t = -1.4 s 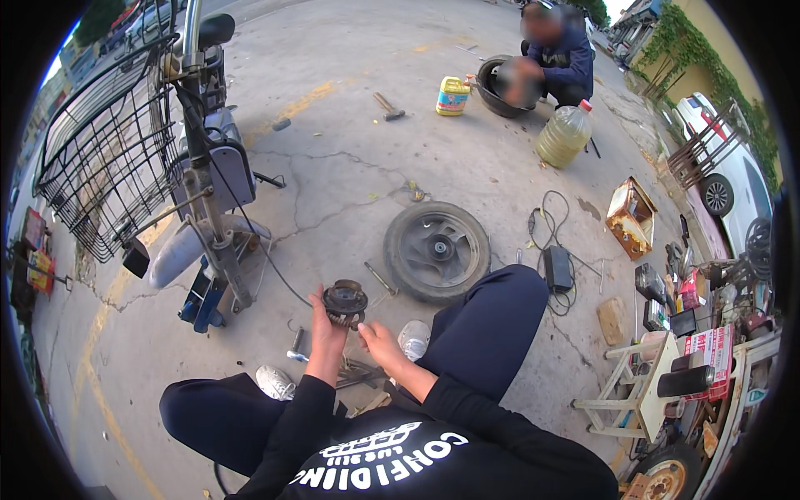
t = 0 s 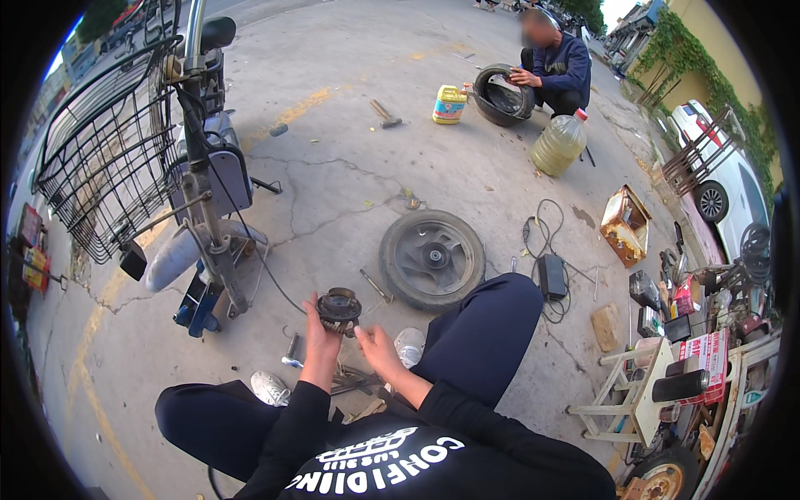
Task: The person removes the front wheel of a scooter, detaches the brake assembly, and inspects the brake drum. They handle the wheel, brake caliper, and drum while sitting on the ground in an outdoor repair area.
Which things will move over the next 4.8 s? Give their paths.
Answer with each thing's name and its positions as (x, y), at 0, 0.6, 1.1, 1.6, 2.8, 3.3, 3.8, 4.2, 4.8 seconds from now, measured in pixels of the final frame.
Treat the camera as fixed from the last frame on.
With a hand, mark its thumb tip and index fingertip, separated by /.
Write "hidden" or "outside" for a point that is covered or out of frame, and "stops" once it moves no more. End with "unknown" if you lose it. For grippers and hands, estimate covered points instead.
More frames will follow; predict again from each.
round dark drum brake assembly: (339, 310) (339, 309) (339, 310) (337, 309) (339, 312) (342, 309) (353, 305) stops
left hand: (302, 302)/(317, 292) (303, 302)/(317, 293) (303, 302)/(317, 293) (300, 301)/(315, 293) (303, 304)/(317, 295) (307, 301)/(321, 292) (317, 299)/(333, 289) stops
right hand: (355, 330)/(360, 336) (356, 331)/(356, 341) (354, 333)/(359, 338) (350, 333)/(355, 337) (353, 332)/(356, 343) (359, 327)/(359, 340) (370, 327)/(373, 333) (373, 322)/(377, 325) (378, 319)/(381, 324)

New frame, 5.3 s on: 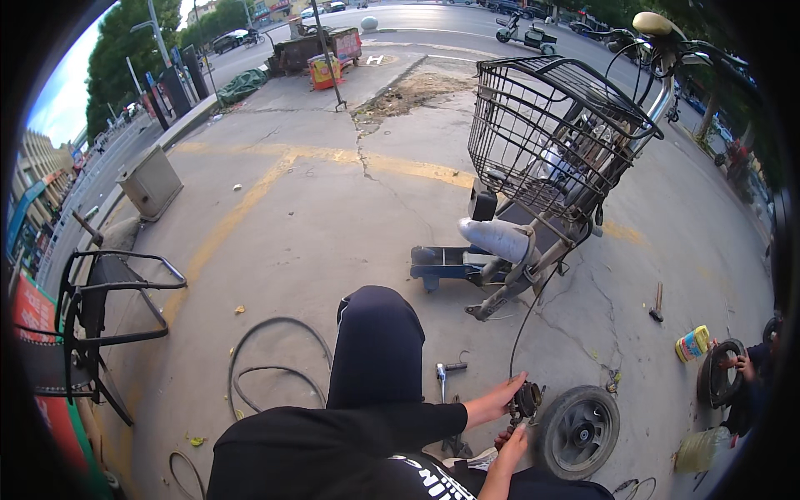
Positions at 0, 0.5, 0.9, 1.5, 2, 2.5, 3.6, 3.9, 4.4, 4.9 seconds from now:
round dark drum brake assembly: (526, 401) (527, 400) (524, 402) (518, 397) (512, 392) stops
left hand: (523, 370)/(530, 383) (523, 371)/(530, 383) (523, 372)/(531, 384) (513, 368)/(519, 373) (508, 362)/(514, 367) stops
right hand: (518, 425)/(513, 429) (517, 426)/(511, 429) (522, 427)/(516, 427) (505, 421)/(503, 425) (503, 416)/(495, 419) stops

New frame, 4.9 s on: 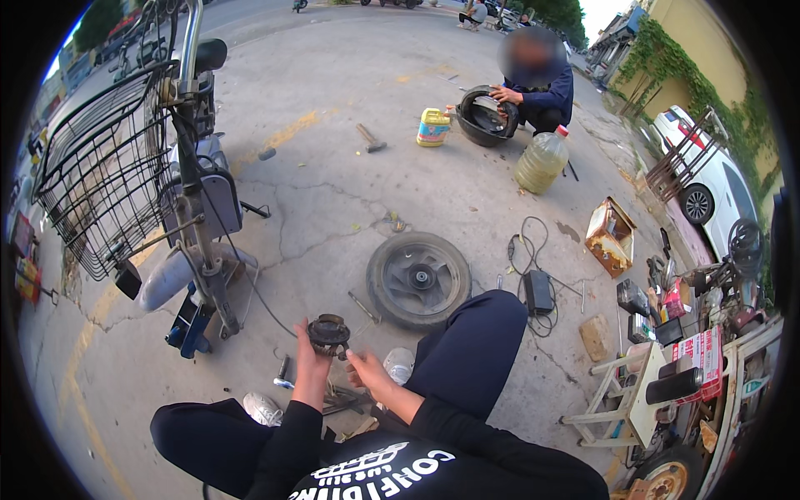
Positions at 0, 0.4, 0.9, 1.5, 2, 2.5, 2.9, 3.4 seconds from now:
right hand: (346, 357)/(348, 360) (345, 356)/(347, 359) (348, 352)/(348, 360) (353, 351)/(355, 357) (361, 347)/(361, 350) stops

